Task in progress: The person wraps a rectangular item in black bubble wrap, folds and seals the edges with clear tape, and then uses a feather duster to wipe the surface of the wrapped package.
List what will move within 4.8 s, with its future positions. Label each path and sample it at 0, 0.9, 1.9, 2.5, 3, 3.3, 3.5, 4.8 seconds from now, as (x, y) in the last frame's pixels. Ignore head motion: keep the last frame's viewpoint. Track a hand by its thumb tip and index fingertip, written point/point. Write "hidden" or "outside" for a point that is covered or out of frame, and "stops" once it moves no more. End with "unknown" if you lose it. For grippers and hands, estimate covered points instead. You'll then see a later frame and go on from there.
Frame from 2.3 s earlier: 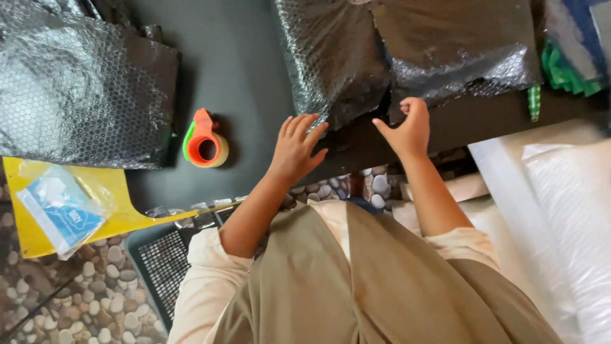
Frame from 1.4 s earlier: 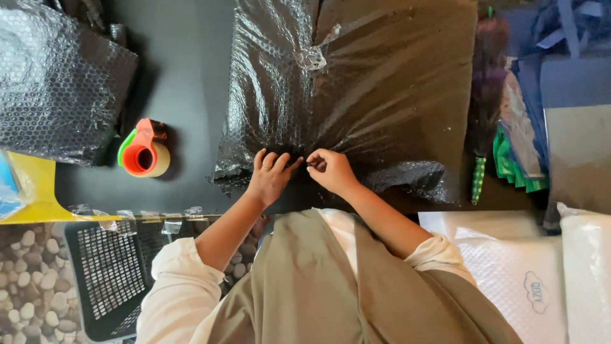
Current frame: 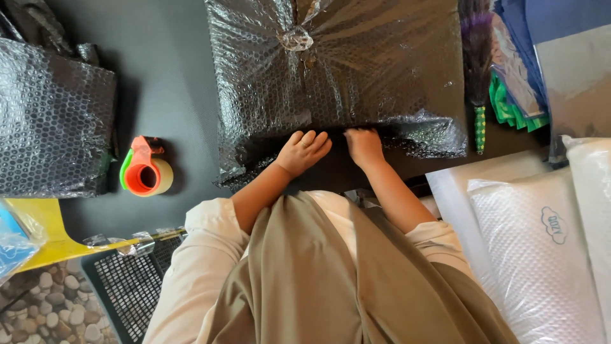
large package in black bubble wrap: (339, 62) (343, 59) (310, 64) (280, 77) (281, 77) (280, 76) (282, 76) (286, 81)
left hand: (325, 144)/(328, 142) (330, 130)/(330, 134) (125, 236)/(118, 233) (108, 261)/(119, 255) (110, 247)/(111, 241) (106, 255)/(109, 253) (104, 262)/(101, 263) (81, 269)/(77, 265)
right hand: (346, 134)/(348, 138) (358, 140)/(360, 130) (339, 147)/(329, 126) (329, 155)/(329, 124) stops

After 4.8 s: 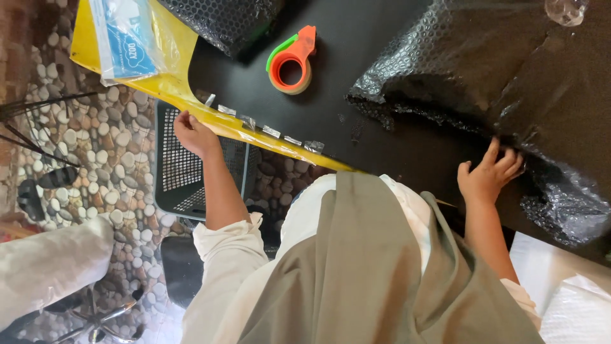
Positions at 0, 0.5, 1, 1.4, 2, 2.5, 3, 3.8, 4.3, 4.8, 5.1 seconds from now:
large package in black bubble wrap: (516, 67) (522, 72) (538, 94) (539, 93) (567, 93) (568, 89) (567, 81) (566, 72) (567, 87) (559, 94) (554, 90)
strip of clear tape: (206, 103) (174, 117) (424, 129) (486, 176) (513, 130) (522, 123) (516, 99) hidden hidden hidden hidden
left hand: (189, 118)/(188, 112) (166, 127)/(165, 121) (423, 154)/(430, 146) (496, 177)/(506, 171) (519, 147)/(519, 149) (532, 142)/(529, 144) (505, 135)/(531, 112) (375, 72)/(368, 58) (375, 124)/(365, 111) (392, 138)/(402, 116) (381, 144)/(405, 116)
right hand: (470, 165)/(495, 139) (472, 165)/(497, 139) (486, 171)/(507, 153) (487, 169)/(509, 146) (493, 175)/(510, 153) (481, 168)/(494, 143) (477, 166)/(491, 140) (482, 170)/(486, 150) (405, 153)/(405, 127) (400, 146)/(402, 136) (402, 143)/(404, 144)

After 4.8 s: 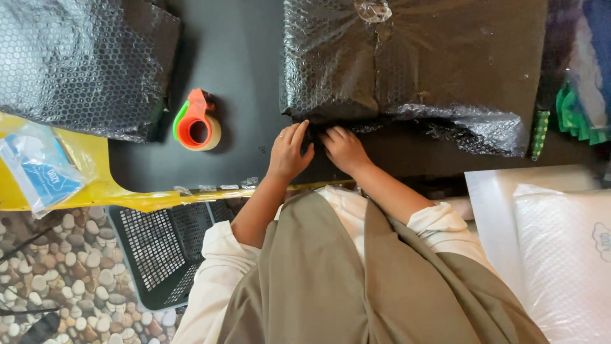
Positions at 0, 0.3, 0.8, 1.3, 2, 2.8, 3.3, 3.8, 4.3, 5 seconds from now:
large package in black bubble wrap: (411, 53) (409, 51) (410, 43) (412, 41) (414, 38) (415, 36) (412, 36) (414, 33) (399, 32) (377, 46)
left hand: (312, 144)/(308, 122) (311, 153)/(315, 121) (303, 145)/(315, 123) (309, 137)/(313, 133) (302, 134)/(307, 129) (300, 116)/(305, 114) (295, 107)/(301, 103) (303, 101)/(300, 98) (194, 144)/(191, 140) (172, 192)/(166, 177)
right hand: (324, 147)/(321, 138) (325, 143)/(327, 144) (345, 143)/(344, 117) (345, 122)/(345, 122) (343, 134)/(343, 129) (321, 119)/(321, 120) (360, 118)/(359, 114) (310, 119)/(303, 113) (305, 114)/(298, 91) (308, 112)/(300, 88)

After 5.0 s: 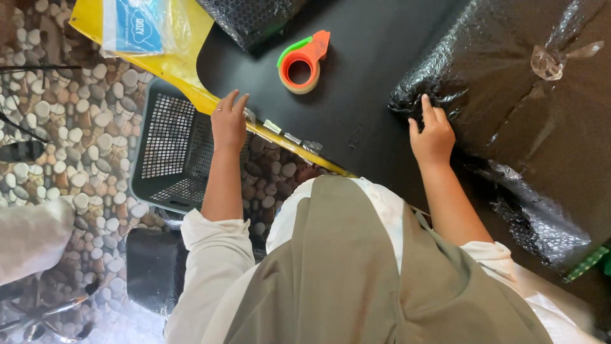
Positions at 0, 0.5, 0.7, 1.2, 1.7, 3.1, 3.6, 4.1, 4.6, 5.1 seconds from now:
large package in black bubble wrap: (530, 105) (530, 108) (531, 109) (527, 110) (535, 112) (558, 116) (550, 125) (548, 131) (538, 112) (541, 101)
strip of clear tape: (225, 103) (222, 102) (223, 104) (219, 124) (305, 143) (443, 97) (477, 115) (541, 114) stops
left hand: (240, 112)/(247, 96) (222, 102)/(228, 104) (226, 103)/(225, 110) (218, 125)/(215, 140) (294, 148)/(294, 135) (402, 117)/(404, 99) (412, 119)/(412, 100) (419, 91)/(403, 95) (435, 121)/(441, 121) (462, 212)/(493, 207)
right hand: (412, 120)/(425, 96) (412, 122)/(426, 96) (412, 123)/(426, 97) (411, 121)/(425, 95) (410, 120)/(424, 95) (437, 138)/(439, 122) (511, 232)/(522, 225) (588, 279)/(609, 279) (538, 226)/(536, 223) (508, 226)/(516, 222)

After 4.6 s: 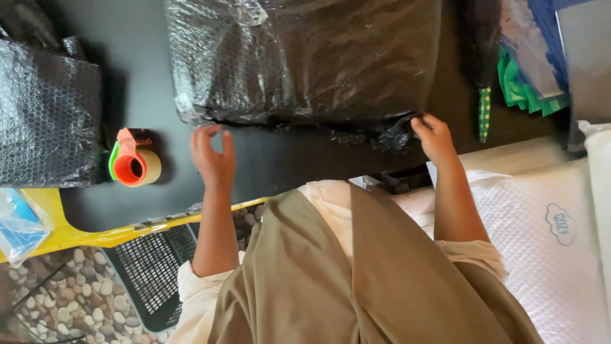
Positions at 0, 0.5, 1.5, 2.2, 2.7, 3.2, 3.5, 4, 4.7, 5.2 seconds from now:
large package in black bubble wrap: (301, 53) (288, 47) (292, 44) (295, 43) (293, 44) (297, 63) (304, 65) (297, 67) (298, 65) (292, 68)
left hand: (223, 132)/(220, 131) (352, 159)/(364, 136) (363, 128)/(370, 123) (363, 127)/(368, 125) (382, 128)/(382, 127) (184, 170)/(184, 171) (226, 190)/(222, 185) (305, 142)/(309, 133) (313, 133)/(311, 134) (319, 150)/(319, 145)
right hand: (414, 119)/(414, 117) (385, 142)/(387, 134) (388, 136)/(382, 126) (402, 111)/(404, 100) (384, 123)/(395, 122) (389, 122)/(394, 118) (383, 129)/(387, 126) (373, 131)/(380, 131) stops

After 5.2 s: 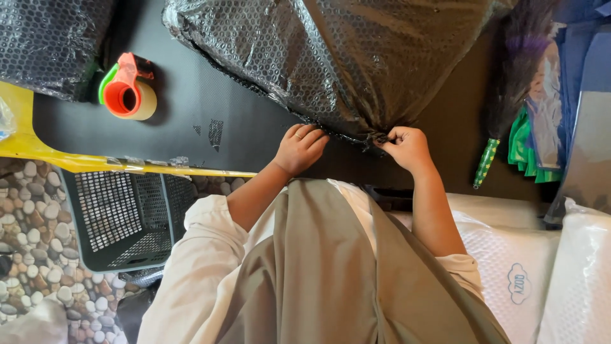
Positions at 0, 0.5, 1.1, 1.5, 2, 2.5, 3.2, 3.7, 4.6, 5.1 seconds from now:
large package in black bubble wrap: (329, 53) (331, 49) (331, 51) (332, 56) (345, 52) (344, 59) (342, 73) (322, 70) (321, 46) (322, 48)
strip of clear tape: (113, 161) (113, 161) (113, 161) (113, 161) (113, 161) (109, 159) (109, 191) (221, 176) (334, 132) (334, 123)
left hand: (325, 144)/(327, 138) (325, 123)/(325, 127) (325, 127)/(327, 104) (232, 85)/(217, 82) (107, 188)/(114, 191) (112, 163)/(110, 163) (102, 191)/(101, 199) (208, 177)/(208, 176) (337, 131)/(330, 136) (347, 136)/(335, 133)

